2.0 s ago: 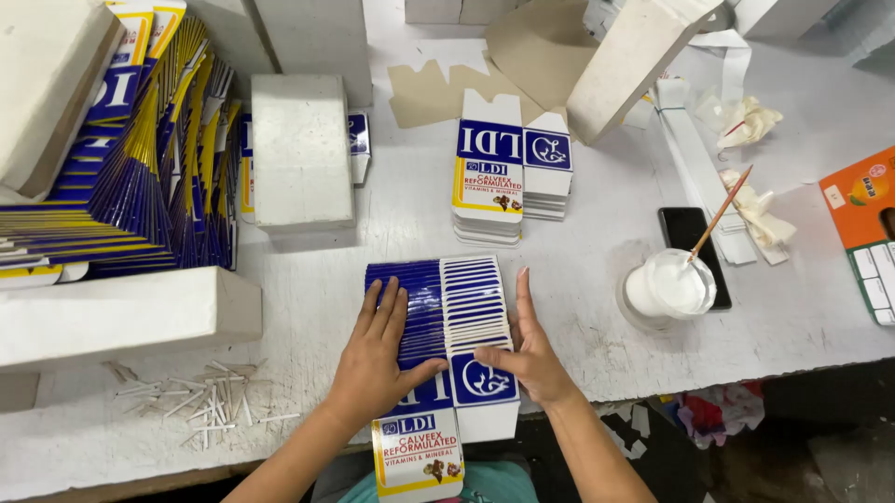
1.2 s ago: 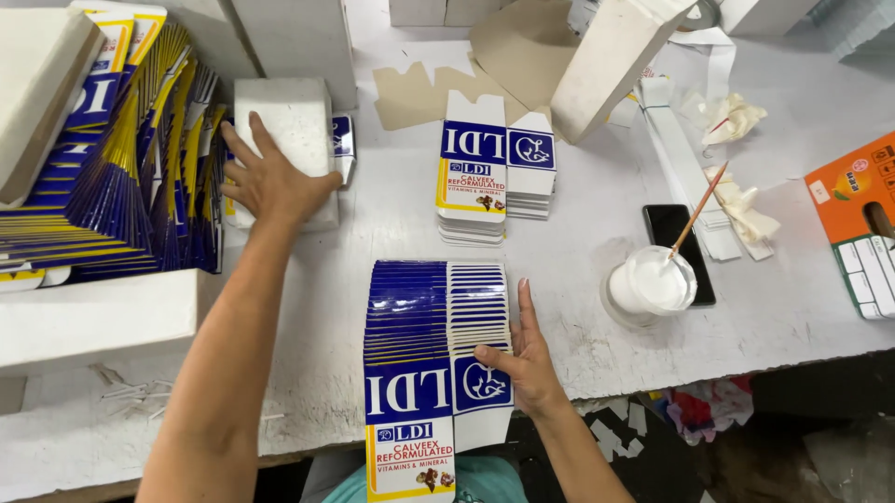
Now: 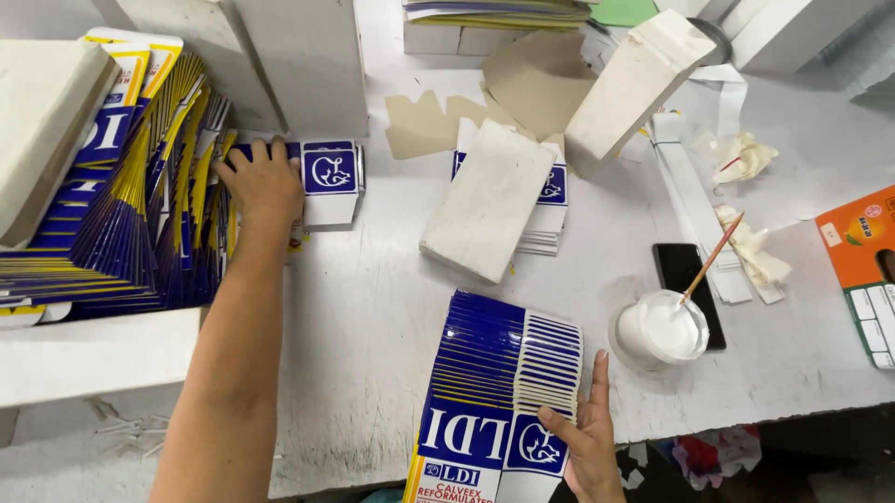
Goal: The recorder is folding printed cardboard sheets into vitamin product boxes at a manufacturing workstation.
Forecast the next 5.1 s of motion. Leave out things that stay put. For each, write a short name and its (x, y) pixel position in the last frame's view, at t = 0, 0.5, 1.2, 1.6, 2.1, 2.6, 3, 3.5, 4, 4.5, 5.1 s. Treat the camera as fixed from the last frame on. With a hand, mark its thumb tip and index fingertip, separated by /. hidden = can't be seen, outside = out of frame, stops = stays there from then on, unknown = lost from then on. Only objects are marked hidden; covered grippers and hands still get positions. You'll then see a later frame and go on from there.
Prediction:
fanned stack of blue LDI cartons: (496, 408) (501, 409) (410, 271) (313, 216) (310, 207) (309, 207) (318, 205) (321, 215) (317, 213) (314, 217) (267, 221)
white rectangular weight block: (488, 200) (488, 200) (488, 200) (488, 200) (488, 200) (488, 200) (488, 200) (488, 200) (488, 200) (462, 197) (279, 175)
left hand: (295, 161)/(276, 140) (339, 183)/(319, 146) (260, 99)/(244, 60) (267, 173)/(240, 136) (296, 258)/(276, 215) (216, 385)/(169, 301) (324, 161)/(290, 130) (319, 179)/(291, 155) (314, 183)/(289, 158) (318, 181)/(279, 158) (214, 221)/(233, 181)
right hand: (546, 406)/(597, 357) (551, 410)/(601, 358) (466, 266)/(527, 189) (348, 190)/(409, 138) (348, 199)/(405, 140) (341, 191)/(404, 144) (344, 191)/(405, 147) (382, 135)/(415, 135) (388, 152)/(453, 102) (456, 198)/(540, 140) (260, 173)/(324, 92)

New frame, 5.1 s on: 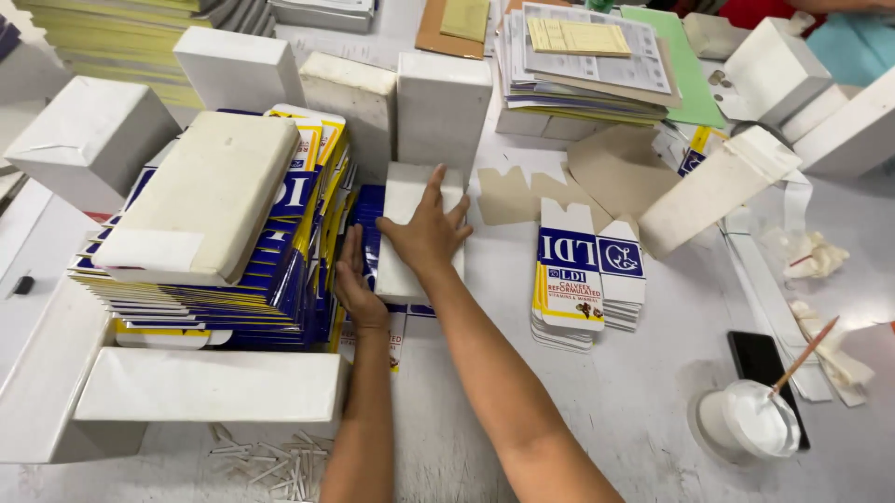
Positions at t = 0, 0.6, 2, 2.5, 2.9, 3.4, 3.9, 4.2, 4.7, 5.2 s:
fanned stack of blue LDI cartons: (375, 265) (363, 253) (387, 313) stops
printed LDI carton: (583, 265) (583, 265) (583, 265) (583, 265) (585, 261) (534, 452) (545, 470) (573, 464) (589, 465) (594, 465)
left hand: (337, 262)/(352, 228) (357, 257)/(363, 239) (602, 442)/(613, 380) (457, 351)/(417, 290) (505, 441)/(490, 392) (485, 421)/(495, 426) (524, 430)/(524, 427) (535, 431)/(517, 373) (559, 467)/(538, 401) (553, 463)/(532, 397)
right hand: (376, 224)/(441, 161) (373, 213)/(428, 173) (409, 451)/(405, 366) (610, 308)/(648, 275) (540, 291)/(597, 242) (578, 443)/(606, 375) (592, 458)/(572, 412) (598, 435)/(626, 384) (757, 429)/(806, 403) (707, 407)/(738, 381)

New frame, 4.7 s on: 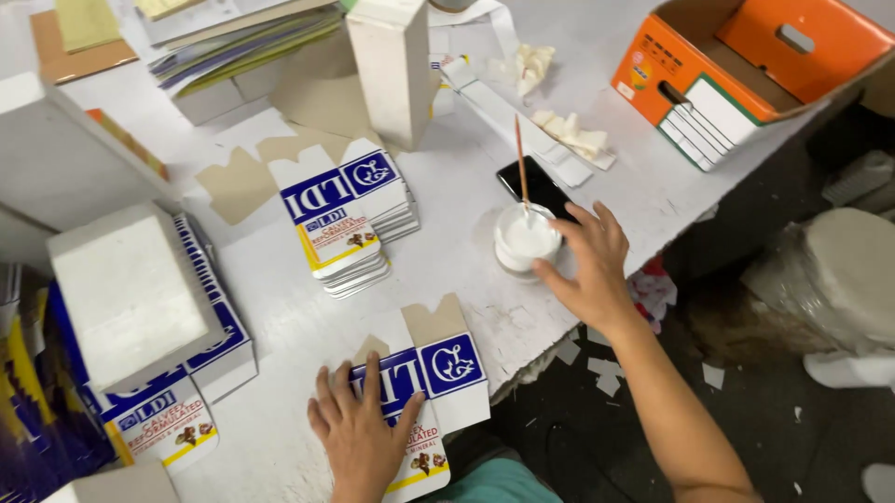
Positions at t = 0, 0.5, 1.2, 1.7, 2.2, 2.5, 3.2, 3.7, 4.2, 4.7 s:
printed LDI carton: (413, 391) (416, 389) (406, 385) (392, 394) (384, 406) (396, 413) (374, 414) (367, 481) (367, 481) hidden
printed LDI carton: (336, 203) (336, 203) (336, 203) (336, 203) (336, 203) (336, 203) (337, 207) (365, 367) (388, 396) (389, 389)
left hand: (421, 398)/(371, 357) (418, 397)/(370, 356) (413, 393)/(360, 362) (412, 392)/(353, 361) (387, 388)/(351, 372) (385, 376)/(387, 356) (401, 386)/(408, 344) (314, 367)/(340, 354) (323, 366)/(330, 347) (367, 383)/(336, 355)
right hand: (545, 257)/(565, 212) (509, 263)/(525, 224) (461, 317)/(443, 299) (410, 348)/(382, 334) (445, 323)/(446, 275) (455, 316)/(457, 281) (307, 262)/(327, 194) (385, 446)/(355, 353) (415, 344)/(414, 290) (416, 339)/(423, 276)

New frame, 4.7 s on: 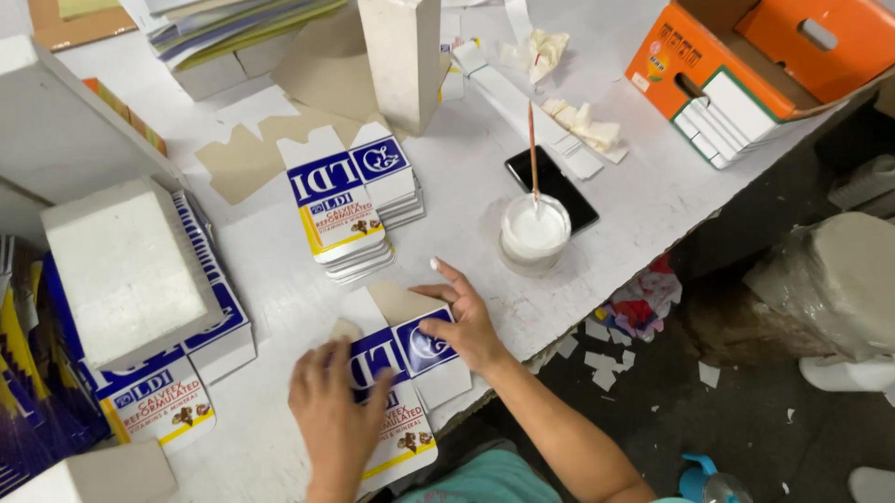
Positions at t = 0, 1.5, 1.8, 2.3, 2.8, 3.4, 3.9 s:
printed LDI carton: (392, 377) (414, 376) (414, 378) (410, 393) (397, 395) (380, 400) (382, 396)
left hand: (371, 370)/(340, 340) (375, 358)/(365, 337) (371, 355)/(367, 332) (371, 370)/(378, 345) (343, 359)/(347, 352) (424, 412)/(402, 411) (429, 419)/(404, 372)
right hand: (421, 328)/(430, 264) (457, 291)/(469, 261) (450, 299)/(466, 263) (435, 316)/(445, 267) (416, 319)/(403, 280) (427, 326)/(395, 279) (422, 329)/(395, 282)

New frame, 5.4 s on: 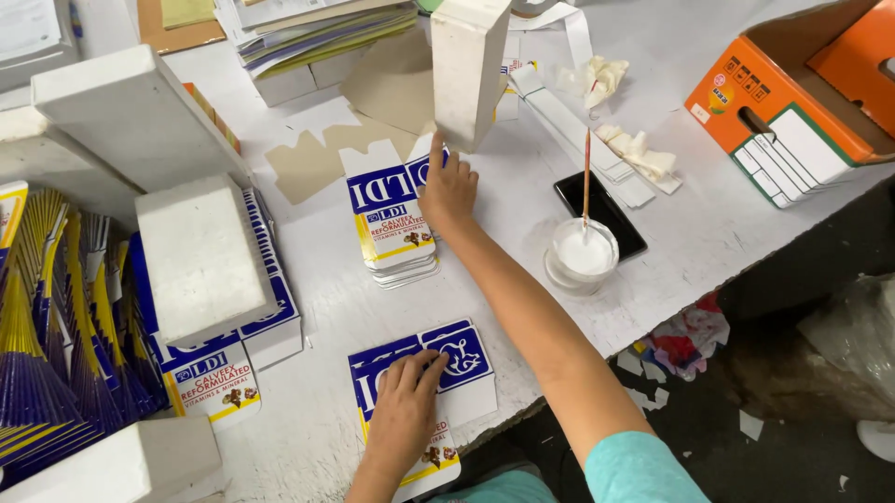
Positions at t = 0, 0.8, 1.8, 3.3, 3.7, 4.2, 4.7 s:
printed LDI carton: (417, 391) (383, 484) hidden hidden hidden hidden hidden
printed LDI carton: (397, 200) (423, 402) (442, 389) (436, 385) (430, 386) (424, 389) (437, 406)
left hand: (432, 389)/(442, 354) (357, 350)/(376, 342) (453, 400)/(388, 348) (449, 402)/(383, 356) (448, 401)/(380, 358) (433, 396)/(381, 367) (386, 379)/(387, 379)
right hand: (424, 190)/(440, 134) (469, 343)/(487, 283) (478, 348)/(495, 286) (500, 325)/(483, 306) (472, 341)/(450, 324) (459, 348)/(458, 300) (474, 331)/(468, 295)

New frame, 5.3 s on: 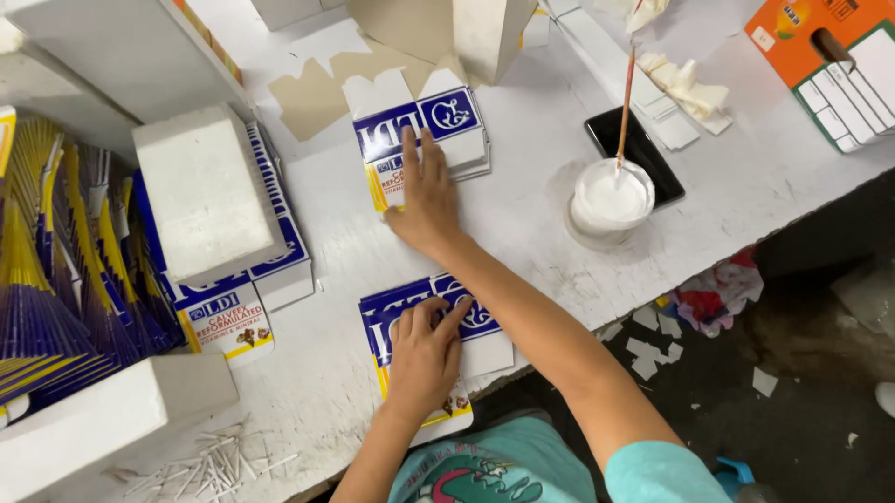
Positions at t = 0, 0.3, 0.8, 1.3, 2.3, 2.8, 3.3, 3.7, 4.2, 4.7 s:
printed LDI carton: (436, 349) (436, 346) (401, 413) (401, 413) hidden hidden hidden hidden hidden hidden
printed LDI carton: (413, 142) (410, 142) (430, 308) (434, 331) (442, 322) (436, 320) (432, 326) (449, 350) (434, 337) (397, 404)
printed LDI carton: hidden hidden (414, 131) (414, 131) (414, 131) (414, 131) (414, 131) (414, 131) (417, 134) (429, 313)
left hand: (455, 336)/(466, 300) (455, 336)/(462, 299) (380, 299)/(400, 299) (384, 303)/(378, 267) (455, 332)/(395, 275) (453, 332)/(389, 288) (449, 333)/(385, 296) (405, 311)/(408, 313) (440, 337)/(457, 291) (387, 293)/(413, 293)
right hand: (390, 214)/(412, 135) (367, 210)/(398, 123) (449, 366)/(435, 265) (464, 293)/(472, 222) (497, 275)/(513, 214) (510, 257)/(485, 232) (469, 283)/(465, 233) (497, 275)/(507, 223) (379, 194)/(400, 111) (464, 323)/(449, 248)

